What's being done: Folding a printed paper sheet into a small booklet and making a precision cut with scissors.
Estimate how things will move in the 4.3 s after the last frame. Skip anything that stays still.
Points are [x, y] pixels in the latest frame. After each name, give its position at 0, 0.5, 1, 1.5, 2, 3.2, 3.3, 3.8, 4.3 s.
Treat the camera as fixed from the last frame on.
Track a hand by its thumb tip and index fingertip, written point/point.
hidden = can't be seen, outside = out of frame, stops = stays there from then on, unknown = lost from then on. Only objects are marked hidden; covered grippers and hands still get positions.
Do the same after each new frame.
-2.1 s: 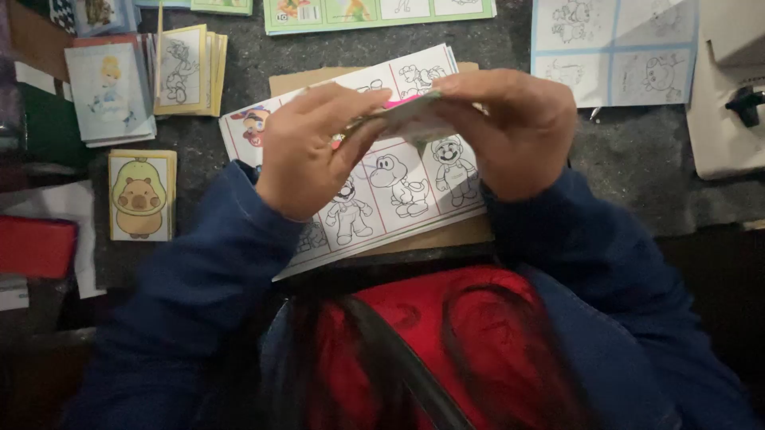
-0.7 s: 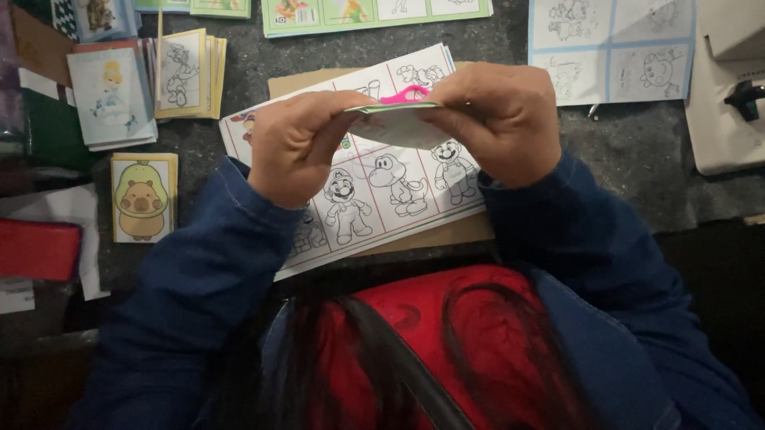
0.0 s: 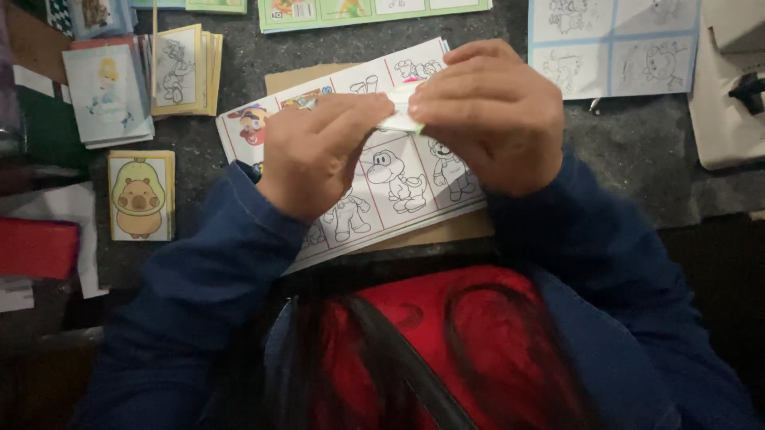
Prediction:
green fairy paper booklet: [403, 110] [414, 107] [383, 112] [386, 108] [402, 76] [385, 52] [392, 52] [394, 72] [394, 81]
left hand: [375, 126]/[389, 106] [370, 124]/[381, 103] [395, 135]/[394, 108] [381, 127]/[387, 106] [360, 98]/[371, 102] [317, 73]/[331, 33] [314, 91]/[320, 15] [356, 88]/[361, 61] [395, 118]/[393, 51]
right hand: [414, 125]/[414, 115] [426, 139]/[422, 69] [431, 89]/[420, 91] [409, 111]/[413, 95] [426, 78]/[434, 53] [449, 56]/[434, 29] [443, 64]/[434, 27] [436, 71]/[441, 39] [392, 117]/[402, 50]

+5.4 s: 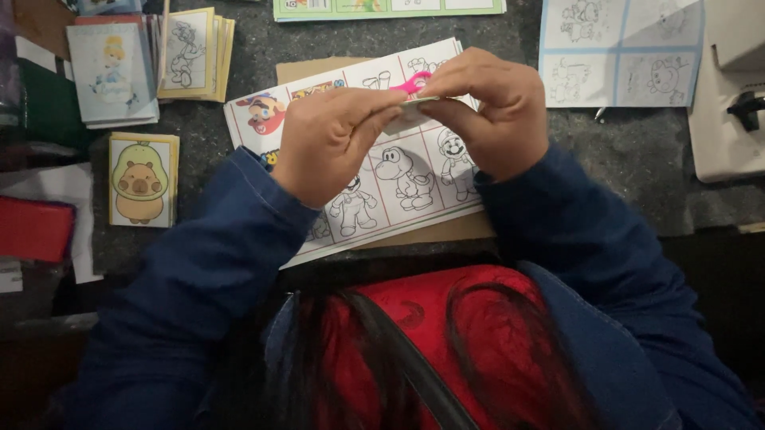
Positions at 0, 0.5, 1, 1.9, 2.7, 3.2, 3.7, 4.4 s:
green fairy paper booklet: [409, 112] [384, 93] [377, 79] [401, 77] [420, 96] [418, 101] [420, 94] [422, 85]
left hand: [394, 117]/[400, 97] [358, 80]/[362, 69] [340, 60]/[347, 57] [347, 68]/[364, 69] [381, 92]/[418, 99] [378, 86]/[422, 101] [384, 88]/[426, 106] [409, 124]/[421, 105]
right hand: [425, 109]/[425, 95] [417, 108]/[417, 93] [424, 93]/[435, 94] [393, 151]/[443, 19] [392, 148]/[462, 21] [392, 155]/[446, 20] [392, 156]/[454, 20] [394, 136]/[457, 12]

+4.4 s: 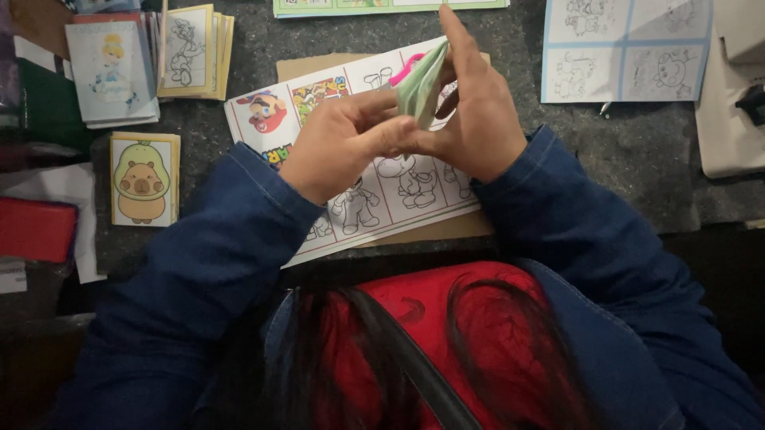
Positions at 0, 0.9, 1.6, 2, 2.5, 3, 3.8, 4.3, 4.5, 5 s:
green fairy paper booklet: [420, 86] [407, 66] [425, 53] [436, 55] [428, 57] [431, 54] [410, 77] [405, 93] [405, 93] [410, 79]
left hand: [407, 124]/[419, 105] [356, 73]/[368, 84] [342, 67]/[370, 73] [365, 84]/[383, 82] [353, 74]/[382, 84] [349, 69]/[365, 75] [361, 99]/[356, 33] [359, 86]/[381, 79] [355, 67]/[381, 78] [351, 70]/[364, 45]
right hand: [393, 137]/[453, 13] [450, 111]/[443, 25] [435, 83]/[424, 77] [438, 80]/[433, 74] [445, 69]/[429, 68] [451, 64]/[434, 75] [434, 79]/[413, 91] [424, 98]/[415, 125] [422, 102]/[414, 127] [433, 75]/[412, 86]

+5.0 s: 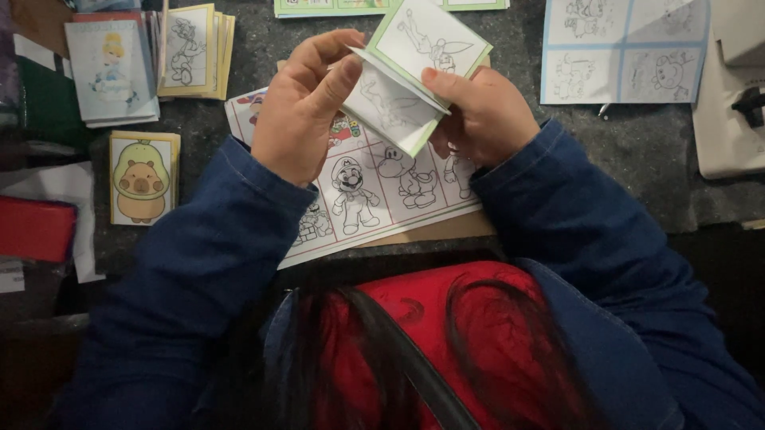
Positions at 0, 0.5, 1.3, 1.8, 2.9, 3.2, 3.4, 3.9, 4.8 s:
green fairy paper booklet: [409, 76] [420, 61] [390, 96] [388, 96] [388, 107] [389, 109] [389, 108] [389, 112] [395, 100]
left hand: [350, 67]/[363, 43] [365, 90]/[352, 25] [345, 64]/[349, 14] [378, 99]/[362, 27] [375, 100]/[380, 71] [378, 102]/[380, 77] [377, 102]/[380, 74] [377, 106]/[381, 81] [369, 87]/[383, 74]
right hand: [433, 73]/[411, 84] [432, 69]/[421, 77] [456, 77]/[459, 1] [429, 83]/[421, 78] [428, 82]/[442, 50] [429, 81]/[454, 63] [432, 80]/[458, 84] [434, 77]/[453, 82] [436, 83]/[434, 82]

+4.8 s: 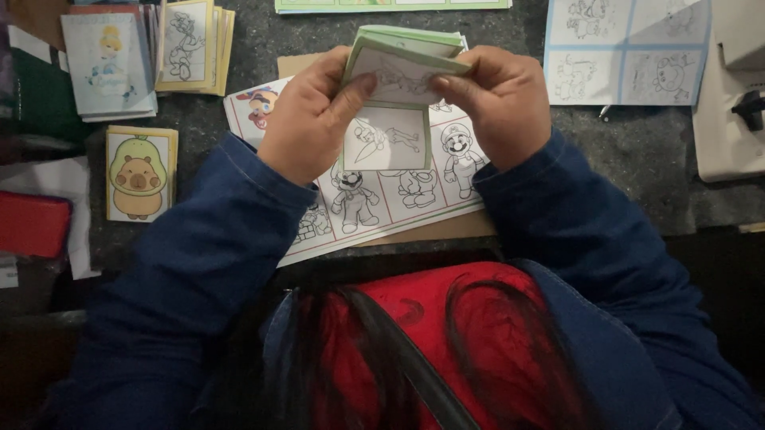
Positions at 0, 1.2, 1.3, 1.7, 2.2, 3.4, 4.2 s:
left hand: [371, 84]/[385, 71] [364, 79]/[353, 53] [364, 75]/[351, 59] [357, 71]/[351, 50] [354, 73]/[364, 56] [342, 50]/[349, 38] [379, 106]/[389, 87]
right hand: [438, 81]/[436, 81] [445, 69]/[447, 78] [444, 69]/[446, 78] [439, 73]/[451, 88] [435, 75]/[446, 65] [447, 87]/[434, 79] [419, 102]/[414, 95]

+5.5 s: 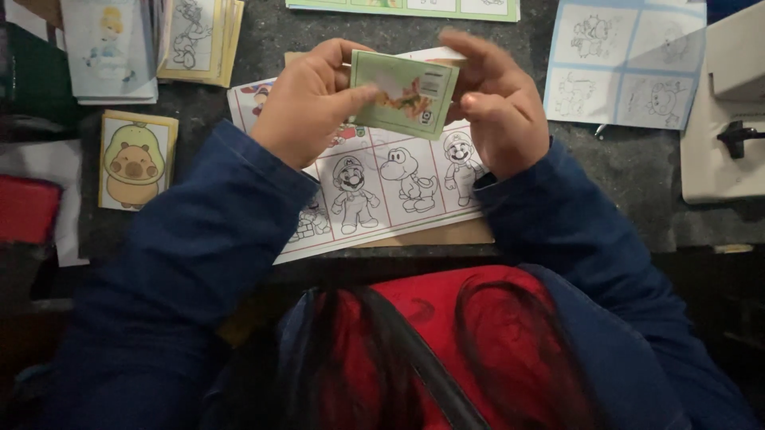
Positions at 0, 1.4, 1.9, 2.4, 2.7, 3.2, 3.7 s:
green fairy paper booklet: [400, 94] [451, 1] hidden hidden hidden hidden hidden
flat green-bordered printed sheet: [404, 7] [404, 7] [404, 7] outside outside outside outside
left hand: [375, 92]/[377, 64] [414, 127]/[415, 113] [415, 125]/[413, 114] [410, 122]/[412, 110] stops
right hand: [467, 103]/[446, 41] outside/[495, 6] unknown

